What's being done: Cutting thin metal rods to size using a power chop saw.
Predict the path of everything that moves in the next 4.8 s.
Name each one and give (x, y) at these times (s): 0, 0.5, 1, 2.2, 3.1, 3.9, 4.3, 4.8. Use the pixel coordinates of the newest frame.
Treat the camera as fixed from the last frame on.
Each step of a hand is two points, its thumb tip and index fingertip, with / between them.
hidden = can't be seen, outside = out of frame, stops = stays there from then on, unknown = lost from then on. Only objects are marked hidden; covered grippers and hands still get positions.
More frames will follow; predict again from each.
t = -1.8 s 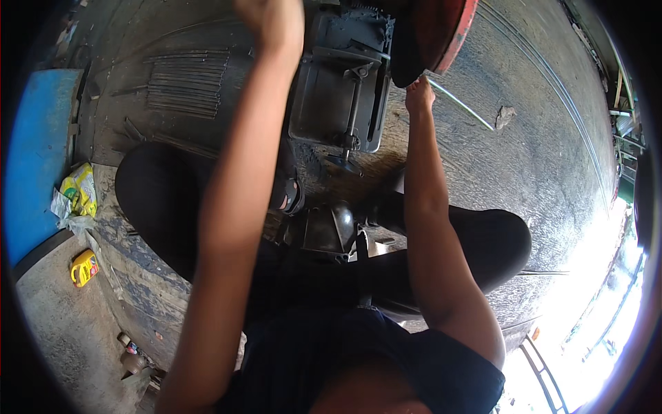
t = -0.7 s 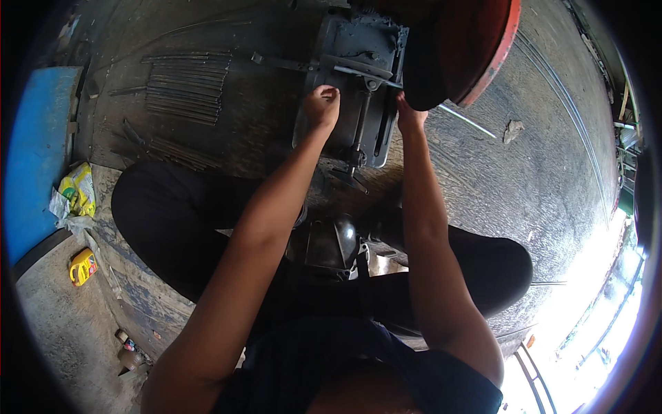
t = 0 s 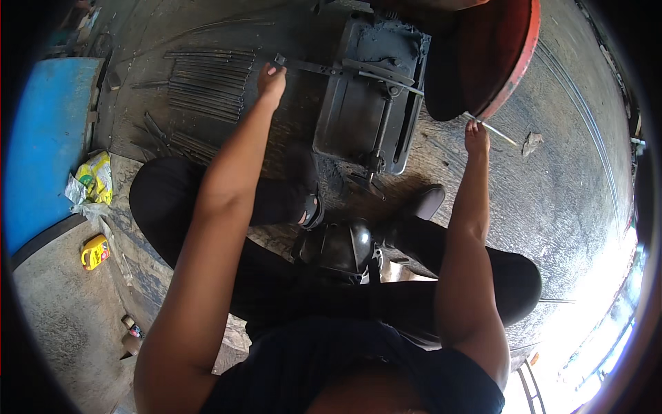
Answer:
thin metal rod: (419, 92) (408, 89) (399, 85) (380, 79) (383, 80) stops
red chop saw head with blade and handle: (484, 57) (484, 57) (484, 57) (484, 57) (484, 57) (469, 70) (467, 80) (466, 76)
left hand: (283, 68)/(265, 62) (281, 69)/(272, 60) (320, 85)/(319, 86) (277, 66)/(276, 61) (281, 57)/(276, 56) unknown
right hand: (485, 118)/(478, 119) (462, 106)/(458, 103) (454, 108)/(447, 102) (447, 99)/(448, 94) (438, 112)/(433, 110) (363, 172)/(362, 170) (377, 172)/(393, 177) (365, 167)/(363, 167)

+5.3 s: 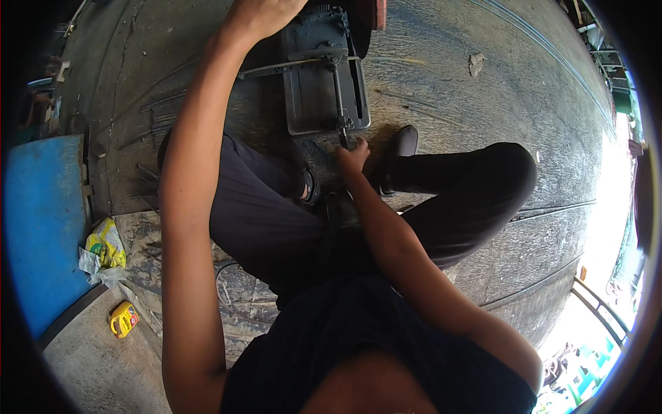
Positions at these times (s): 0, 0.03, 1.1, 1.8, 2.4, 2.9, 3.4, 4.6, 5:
red chop saw head with blade and handle: hidden hidden hidden hidden hidden hidden (369, 17) (373, 32) (359, 1)
vise screw crank handle: (344, 140) (344, 139) (343, 137) (345, 138) (348, 139) (347, 131) (347, 120) (346, 135) (346, 135)
right hand: (348, 144)/(363, 139) (347, 143)/(362, 137) (341, 140)/(348, 134) (342, 140)/(348, 134) (352, 142)/(360, 139) (343, 133)/(343, 143) (349, 105)/(364, 109) (364, 111)/(372, 105) (382, 114)/(390, 120)

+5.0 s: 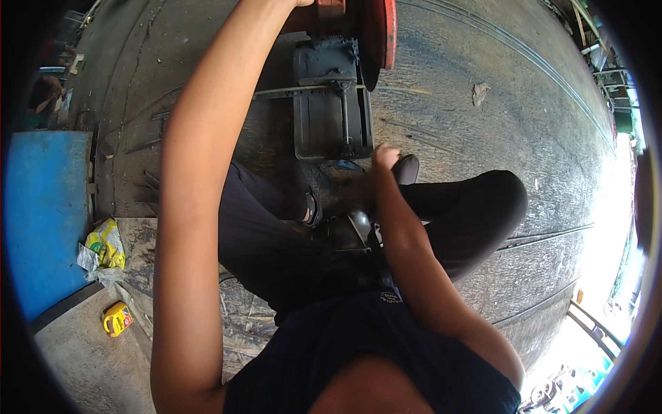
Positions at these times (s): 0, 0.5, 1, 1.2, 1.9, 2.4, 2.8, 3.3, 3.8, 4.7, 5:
red chop saw head with blade and handle: (370, 31) (371, 33) (375, 50) (374, 52) (357, 72) (357, 59) (355, 50) (356, 50) (355, 53) (358, 59) (358, 58)
left hand: outside outside outside outside (357, 52)/(349, 57) (360, 78)/(356, 86) (357, 86)/(354, 93) stops
right hand: (385, 142)/(394, 148) outside outside outside (366, 37)/(384, 4) (370, 62)/(389, 28) (370, 65)/(388, 37) stops

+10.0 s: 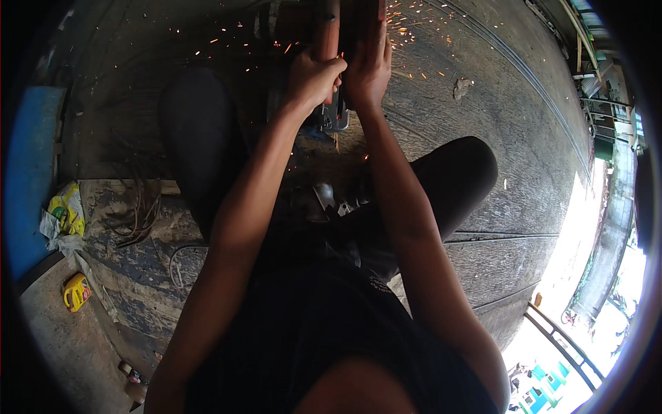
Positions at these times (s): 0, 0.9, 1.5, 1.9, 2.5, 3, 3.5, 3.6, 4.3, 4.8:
red chop saw head with blade and handle: (352, 30) (352, 32) (352, 32) (351, 33) (352, 34) (351, 35) (350, 45) (349, 45) (370, 25) (370, 28)
left hand: (344, 62)/(338, 60) (344, 64)/(338, 61) (343, 66)/(337, 64) (344, 65)/(337, 63) (343, 67)/(337, 65) (343, 68)/(337, 66) (342, 82)/(334, 75) (341, 84)/(331, 76) outside outside
right hand: (361, 44)/(385, 20) (361, 46)/(386, 22) (361, 47)/(384, 23) (361, 47)/(384, 23) (361, 49)/(385, 25) (361, 50)/(384, 25) (358, 58)/(382, 37) (358, 61)/(381, 40) outside (353, 127)/(351, 128)

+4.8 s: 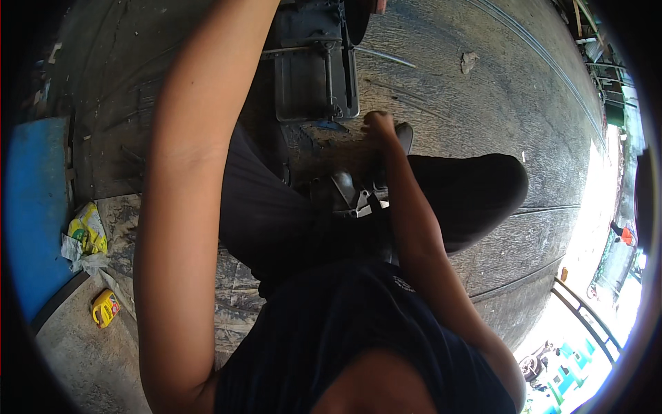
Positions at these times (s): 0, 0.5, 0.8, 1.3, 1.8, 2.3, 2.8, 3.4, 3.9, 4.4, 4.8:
short metal rod piece: (386, 57) (386, 57) (407, 48) (411, 39) (420, 35) (427, 44) (431, 53) (435, 60) stops
red chop saw head with blade and handle: (365, 10) (364, 8) outside outside outside outside outside outside outside outside outside
right hand: (364, 112)/(363, 114) (366, 107)/(364, 111) (379, 63)/(382, 55) (379, 44)/(376, 39) (386, 35)/(381, 31) (388, 47)/(381, 38) (386, 52)/(380, 44) (383, 55)/(377, 56) (389, 53)/(383, 52) (388, 57)/(381, 48) (390, 53)/(381, 43)

